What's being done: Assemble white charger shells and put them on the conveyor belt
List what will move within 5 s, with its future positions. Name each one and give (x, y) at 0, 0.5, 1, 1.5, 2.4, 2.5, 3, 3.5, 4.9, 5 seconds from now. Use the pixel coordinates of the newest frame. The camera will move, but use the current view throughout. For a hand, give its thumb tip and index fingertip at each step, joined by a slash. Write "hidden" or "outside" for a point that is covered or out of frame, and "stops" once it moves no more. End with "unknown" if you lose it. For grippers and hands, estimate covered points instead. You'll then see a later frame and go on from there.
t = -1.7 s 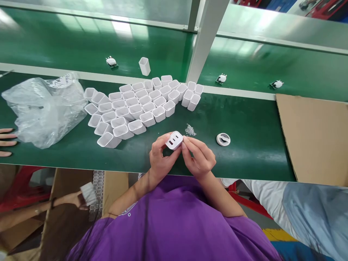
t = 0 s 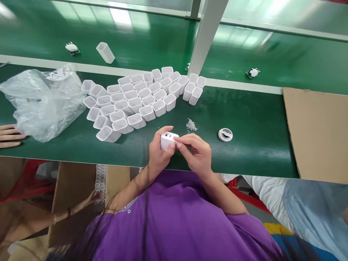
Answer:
white charger shell: (169, 141) (169, 143) (177, 138) (177, 144) (224, 58) (212, 53) stops
white charger shell: (136, 121) (136, 121) (136, 121) (136, 121) (136, 121) (136, 121) (136, 121) (121, 127) (174, 133) (174, 134)
left hand: (175, 142)/(171, 129) (176, 149)/(169, 128) (177, 138)/(169, 129) (171, 127)/(175, 134) (161, 125)/(167, 133) (155, 124)/(159, 137) (124, 124)/(126, 126) (137, 127)/(136, 128) (184, 139)/(177, 124) (183, 139)/(176, 124)
right hand: (178, 141)/(173, 141) (180, 146)/(175, 146) (180, 151)/(183, 137) (174, 147)/(183, 125) (221, 67)/(228, 46) (221, 66)/(223, 48) (160, 128)/(159, 129) (163, 128)/(164, 133) (187, 133)/(181, 132) (187, 133)/(180, 132)

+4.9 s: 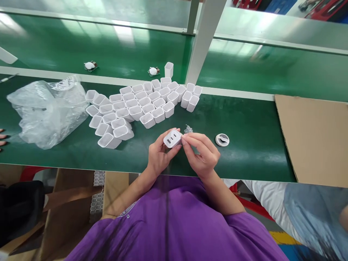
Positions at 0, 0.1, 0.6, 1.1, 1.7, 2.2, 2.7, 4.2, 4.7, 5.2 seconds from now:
white charger shell: (173, 139) (172, 140) (173, 142) (168, 145) (169, 148) (172, 145) (173, 144) (202, 72) stops
left hand: (182, 145)/(175, 130) (181, 144)/(174, 131) (174, 143)/(175, 130) (171, 142)/(171, 132) (173, 146)/(171, 140) (171, 140)/(172, 131) (171, 134)/(177, 139) (181, 145)/(183, 145) (181, 147)/(184, 147) (147, 125)/(148, 125)
right hand: (185, 139)/(179, 139) (184, 139)/(178, 139) (182, 141)/(178, 135) (175, 143)/(172, 142) (176, 146)/(172, 148) (179, 149)/(178, 136) (172, 149)/(176, 131) (204, 113)/(200, 111) (195, 133)/(195, 137) (198, 129)/(196, 133)

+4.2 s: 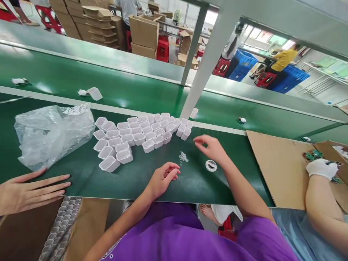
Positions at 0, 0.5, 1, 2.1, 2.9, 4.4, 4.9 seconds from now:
white charger shell: (148, 146) (148, 146) (147, 147) (174, 165) (174, 165) (171, 171) (170, 172)
left hand: (178, 168)/(180, 170) (178, 170)/(180, 172) (148, 149)/(148, 150) (181, 172)/(171, 164) (182, 173)/(169, 167) (174, 167)/(174, 162) (173, 169)/(173, 163)
right hand: (196, 142)/(192, 140) (188, 159)/(188, 162) (191, 155)/(190, 159) (187, 163)/(183, 163) (185, 163)/(181, 162) (179, 168)/(175, 165) (178, 170)/(175, 169)

